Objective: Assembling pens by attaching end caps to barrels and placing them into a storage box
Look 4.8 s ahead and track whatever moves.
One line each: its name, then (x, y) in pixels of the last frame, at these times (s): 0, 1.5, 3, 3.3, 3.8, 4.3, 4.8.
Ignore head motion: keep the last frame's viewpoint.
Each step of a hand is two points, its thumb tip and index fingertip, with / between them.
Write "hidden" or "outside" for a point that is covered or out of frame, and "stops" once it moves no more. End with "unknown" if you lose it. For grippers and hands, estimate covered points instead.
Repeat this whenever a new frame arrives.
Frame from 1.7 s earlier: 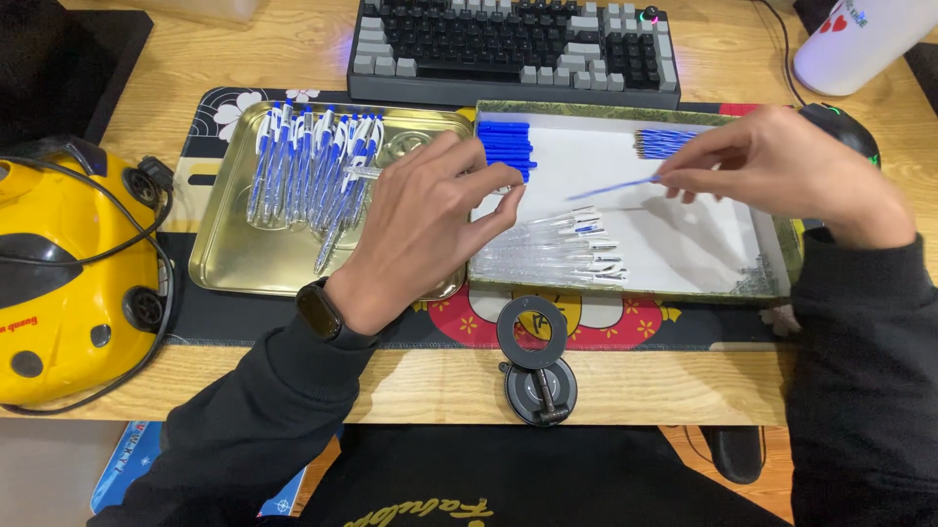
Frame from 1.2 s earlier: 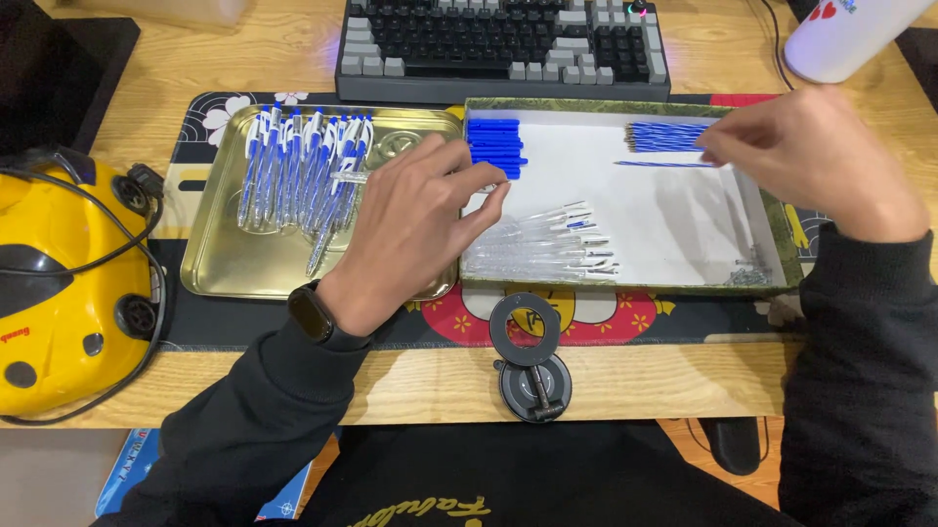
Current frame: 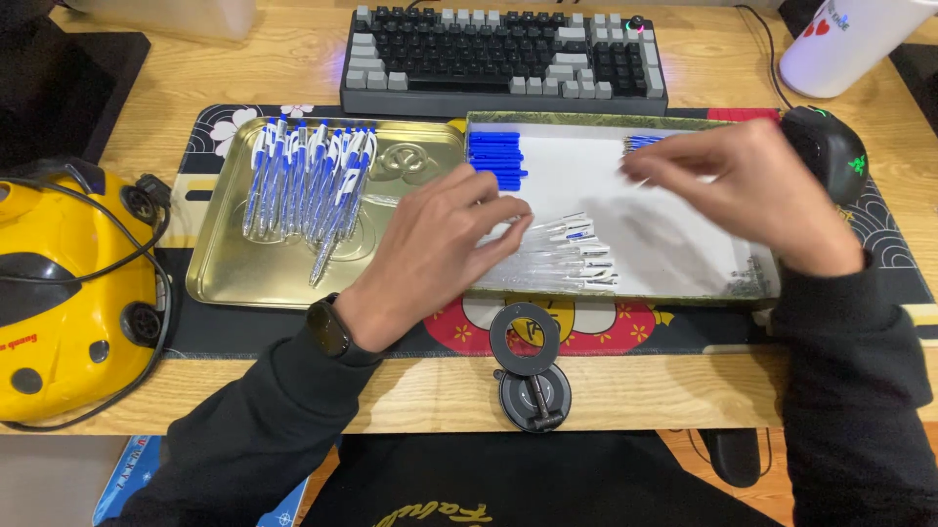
clear pen barrel with white clip: (495, 231) (552, 250) (563, 251) (563, 250) (557, 244) (557, 252) hidden
left hand: (519, 227)/(515, 221) (574, 252)/(594, 214) (598, 271)/(613, 238) (594, 264)/(599, 237) (590, 230)/(603, 234) (578, 238)/(579, 242) (505, 171)/(516, 168)
right hand: (633, 174)/(622, 165) (770, 289)/(755, 292) (569, 195)/(568, 218) (575, 176)/(600, 225) (580, 168)/(614, 221) (576, 175)/(575, 212) (565, 206)/(550, 219)

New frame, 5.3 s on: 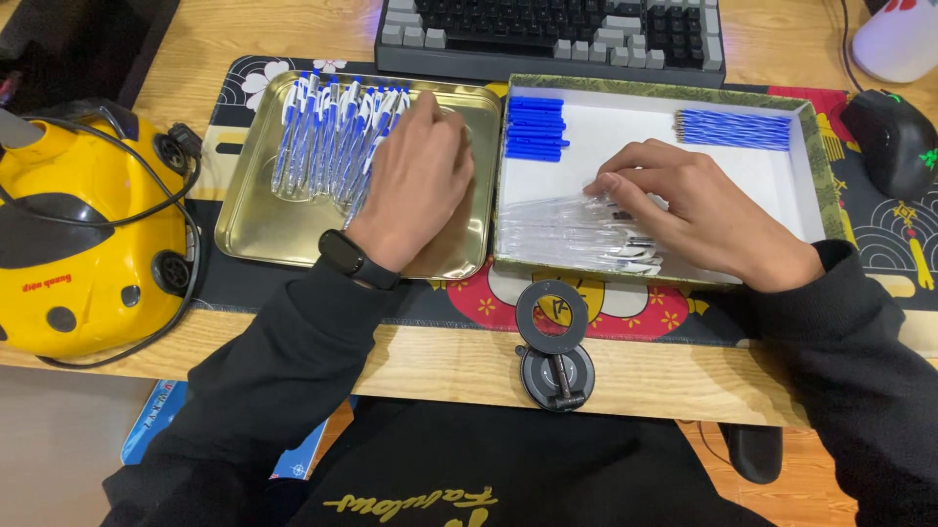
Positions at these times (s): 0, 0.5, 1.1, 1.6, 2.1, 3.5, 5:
clear pen with white clip: hidden hidden hidden hidden (534, 187) (533, 171) (547, 162)
blue pen end cap: hidden hidden hidden hidden (575, 159) (585, 141) (594, 124)
left hand: (461, 147)/(451, 149) (395, 128)/(397, 128) (444, 113)/(458, 97) (564, 146)/(567, 26) (601, 172)/(598, 66) (548, 172)/(571, 151) (547, 186)/(576, 127)
right hand: (607, 186)/(591, 202) (610, 192)/(590, 197) (613, 182)/(591, 190) (556, 202)/(560, 191) (559, 195)/(556, 223) (574, 204)/(556, 216) (549, 220)/(563, 240)

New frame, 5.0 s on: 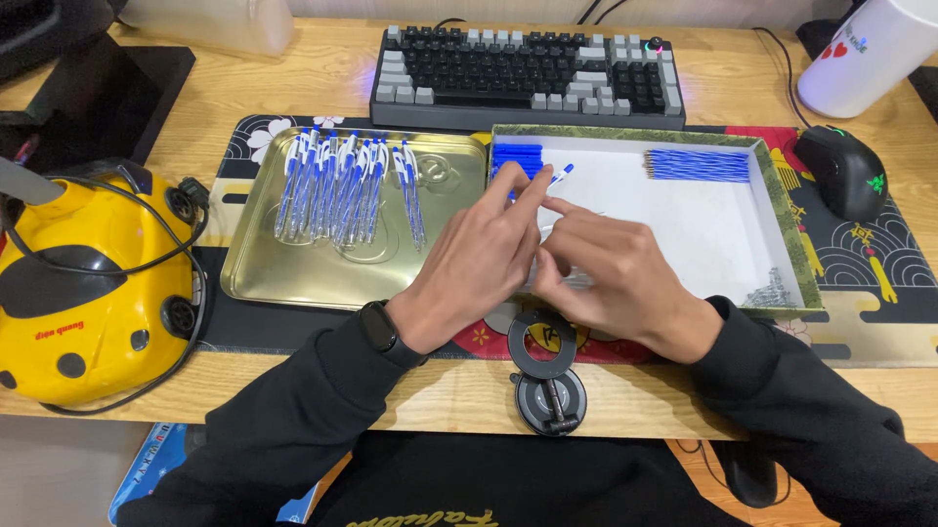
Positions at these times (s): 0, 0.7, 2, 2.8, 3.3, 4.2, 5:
clear pen with white clip: (528, 202) (549, 213) (498, 214) (486, 212) (482, 205) (475, 203) (487, 213)
blue pen end cap: (567, 168) hidden (563, 200) (567, 187) (551, 207) hidden hidden
thin blue ink refill: hidden hidden hidden hidden hidden (524, 183) (537, 211)
left hand: (529, 223)/(552, 171) (550, 216)/(582, 175) (555, 210)/(487, 242) (533, 205)/(495, 229) (521, 188)/(485, 230) (512, 187)/(477, 226) (526, 215)/(513, 208)
right hand: (532, 253)/(546, 271) (591, 167)/(592, 229) (581, 196)/(577, 213) (597, 187)/(585, 183) (569, 206)/(560, 197) (525, 198)/(529, 191) (564, 222)/(552, 220)

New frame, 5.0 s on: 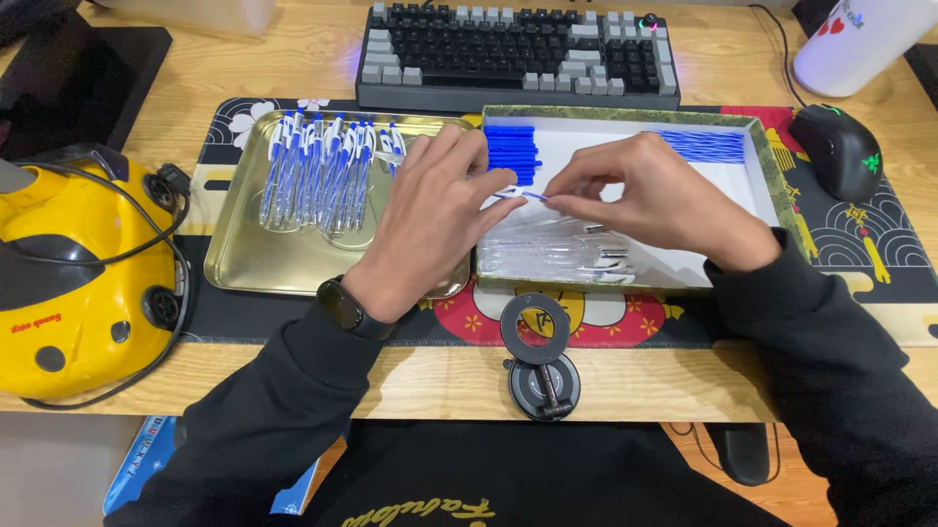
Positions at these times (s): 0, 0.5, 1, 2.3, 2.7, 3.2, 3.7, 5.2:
clear pen with white clip: (476, 198) (471, 180) (467, 181) (471, 191) (473, 193) (478, 194) (483, 193) (493, 190)
thin blue ink refill: (528, 195) (559, 176) (580, 163) (676, 170) (690, 161) (692, 158) hidden hidden
left hand: (517, 199)/(503, 192) (513, 186)/(483, 177) (511, 185)/(485, 176) (504, 177)/(499, 174) (504, 181)/(501, 176) (511, 184)/(510, 168) (527, 194)/(537, 148) (526, 198)/(549, 156)
right hand: (556, 206)/(543, 204) (607, 185)/(602, 184) (616, 174)/(614, 177) (671, 180)/(670, 180) (730, 166)/(712, 177) (734, 160)/(775, 176) (579, 174)/(563, 172) (602, 195)/(579, 183)

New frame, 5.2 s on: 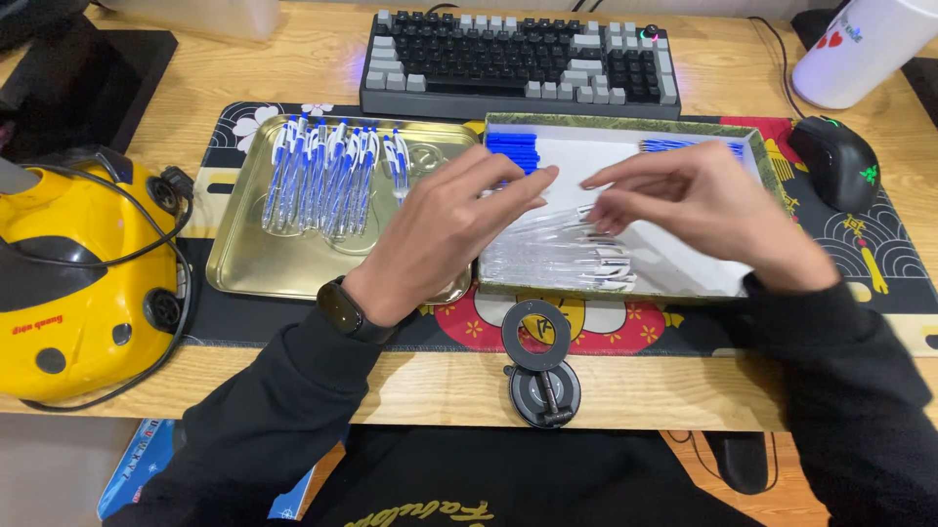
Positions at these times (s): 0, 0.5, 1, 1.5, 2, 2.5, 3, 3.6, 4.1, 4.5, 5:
clear pen with white clip: (495, 198) (527, 204) (546, 211) (567, 219) hidden hidden hidden hidden hidden hidden hidden
clear pen with white clip and blue cap: (396, 173) (396, 173) (396, 173) (396, 173) (396, 173) (396, 173) (396, 173) hidden hidden hidden (446, 177)
clear pen with white clip and blue cap: (403, 170) (403, 170) (403, 170) (403, 170) (403, 170) (403, 170) (403, 170) (414, 168) (423, 166) (430, 165) (433, 172)
left hand: (528, 206)/(551, 165) (518, 207)/(566, 169) (577, 235)/(609, 186) (595, 267)/(618, 237) (599, 252)/(621, 251) (573, 239)/(619, 224) (531, 201)/(554, 184) (444, 182)/(433, 177) (422, 180)/(425, 166) (404, 178)/(416, 183) (459, 166)/(465, 133)
right hand: (603, 203)/(580, 192) (758, 271)/(731, 275) (763, 251)/(737, 248) (603, 217)/(585, 192) (591, 190)/(618, 240) (593, 183)/(609, 230) (586, 190)/(559, 205) (576, 214)/(556, 217) (576, 221)/(553, 211) (575, 226)/(553, 220) (570, 241)/(552, 233)

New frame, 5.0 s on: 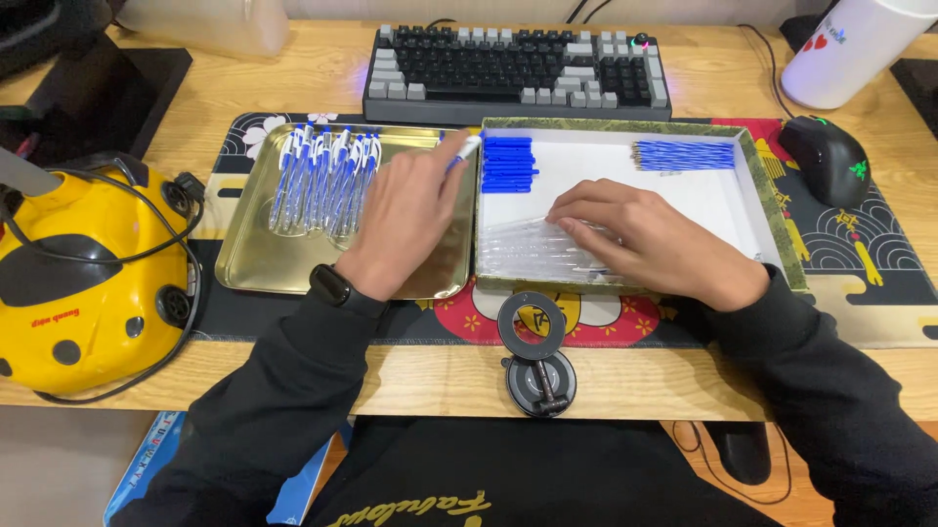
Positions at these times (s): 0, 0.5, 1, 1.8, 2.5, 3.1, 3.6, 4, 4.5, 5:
clear pen with white clip and blue cap: (446, 171) (465, 183) (478, 192) (503, 194) (517, 195) (519, 191) (524, 194) (524, 188) (535, 183) (522, 189)
left hand: (459, 163)/(465, 133) (481, 174)/(494, 162) (489, 190)/(503, 178) (512, 196)/(530, 181) (527, 196)/(546, 178) (529, 193)/(547, 175) (529, 197)/(552, 173) (528, 196)/(550, 166) (530, 186)/(552, 169) (550, 195)/(511, 205)
right hand: (564, 232)/(548, 226) (563, 226)/(551, 232) (565, 228)/(552, 233) (570, 213)/(556, 221) (543, 226)/(552, 261) (540, 227)/(546, 260) (535, 231)/(550, 256) (531, 214)/(539, 258) (605, 146)/(600, 211) (592, 161)/(581, 213)

